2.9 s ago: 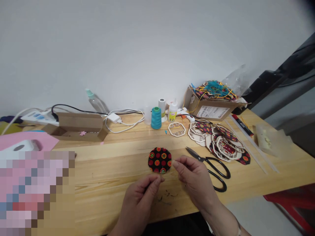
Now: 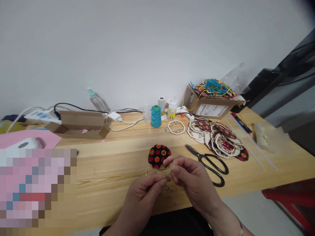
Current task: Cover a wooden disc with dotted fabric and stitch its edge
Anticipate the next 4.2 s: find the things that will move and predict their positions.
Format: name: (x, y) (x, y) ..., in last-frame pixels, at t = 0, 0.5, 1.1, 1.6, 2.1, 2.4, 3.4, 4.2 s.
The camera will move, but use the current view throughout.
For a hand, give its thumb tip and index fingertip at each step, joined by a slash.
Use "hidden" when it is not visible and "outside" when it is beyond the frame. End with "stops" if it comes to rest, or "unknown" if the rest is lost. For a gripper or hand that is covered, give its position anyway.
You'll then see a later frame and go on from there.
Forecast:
strand of teal sewing thread: (168, 175) (175, 164) (160, 191) (158, 185) (152, 200) (158, 168) (159, 163) (162, 184)
left hand: (167, 180)/(172, 189) (149, 170)/(149, 165) (164, 177)/(168, 190) (158, 164)/(162, 168) (157, 164)/(158, 165) (160, 165)/(158, 179) (161, 165)/(164, 171) (155, 162)/(158, 166)
right hand: (170, 167)/(171, 174) (191, 159)/(192, 163) outside outside outside (158, 163)/(156, 170) (158, 157)/(159, 162) (214, 170)/(208, 158)

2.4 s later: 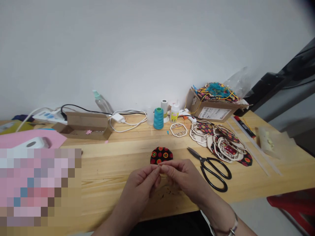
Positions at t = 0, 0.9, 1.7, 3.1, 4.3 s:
black scissors: (210, 167) (210, 167) (208, 166) (185, 193) (215, 170)
strand of teal sewing thread: (160, 170) (161, 166) (164, 187) (162, 188) (162, 189)
left hand: (163, 167)/(160, 182) (164, 168)/(167, 174) (158, 165)/(160, 168) (159, 171)/(163, 173) (141, 160)/(160, 160)
right hand: (161, 165)/(158, 173) (161, 159)/(162, 165) (217, 174)/(211, 162) (170, 198)/(185, 200) (182, 173)/(177, 167)

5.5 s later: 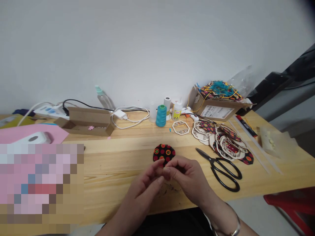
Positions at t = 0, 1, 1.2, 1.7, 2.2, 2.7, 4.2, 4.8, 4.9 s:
strand of teal sewing thread: (165, 182) (158, 162) (157, 159) (154, 160) (160, 159) (164, 171) (168, 168) stops
left hand: (164, 175)/(165, 161) (151, 165)/(154, 168) (150, 165)/(155, 170) (154, 169)/(157, 176) (156, 162)/(159, 166) (165, 164)/(170, 168) (167, 167)/(169, 176) stops
right hand: (165, 168)/(166, 173) (165, 149)/(162, 152) (163, 148)/(162, 153) (180, 47)/(176, 57) (209, 111)/(204, 122) (170, 181)/(163, 181) (170, 162)/(169, 168) (166, 168)/(167, 168) (166, 168)/(167, 168)

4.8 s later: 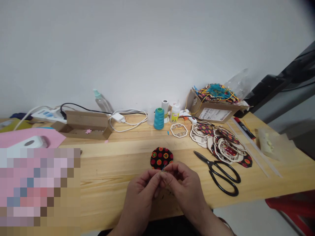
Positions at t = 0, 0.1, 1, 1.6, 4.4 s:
strand of teal sewing thread: (162, 170) (162, 171) (164, 171) (164, 172) (164, 189)
left hand: (162, 173)/(164, 181) (162, 173)/(164, 181) (164, 175)/(166, 182) (166, 174)/(166, 185) (163, 149)/(167, 152)
right hand: (162, 173)/(164, 173) (163, 172)/(163, 173) (166, 167)/(167, 172) (165, 171)/(164, 174) unknown

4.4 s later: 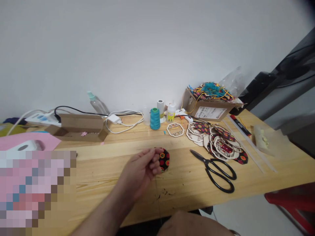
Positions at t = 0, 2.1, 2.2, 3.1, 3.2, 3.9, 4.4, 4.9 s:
black scissors: (214, 169) (214, 169) (214, 169) (214, 169) (214, 169) (211, 168) (194, 200) (186, 204)
strand of teal sewing thread: (158, 189) (154, 206) (155, 206) (161, 176) (160, 176) (164, 208) stops
left hand: (157, 149)/(162, 152) (159, 171)/(161, 174) (159, 172)/(162, 176) (163, 178)/(160, 194) (163, 177)/(160, 192) (158, 172)/(157, 181) (156, 173)/(157, 179) (158, 175)/(159, 185)

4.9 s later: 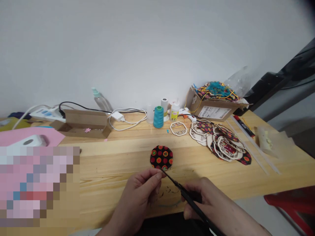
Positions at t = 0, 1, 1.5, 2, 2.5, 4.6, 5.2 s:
black scissors: (192, 202) (213, 175) (217, 173) stops
strand of teal sewing thread: (171, 205) (168, 205) (168, 205) (167, 180) (160, 164) (152, 163) (163, 166)
left hand: (163, 172)/(164, 182) (145, 160)/(156, 165) (148, 164)/(165, 163) (169, 181)/(175, 175) (157, 172)/(158, 185) (155, 167)/(157, 166) (163, 167)/(168, 166)
right hand: (184, 215)/(185, 213) (218, 180)/(218, 181) (168, 180)/(164, 170) (169, 174)/(171, 179) (166, 162)/(163, 164) (218, 129)/(214, 133) (170, 178)/(165, 179)

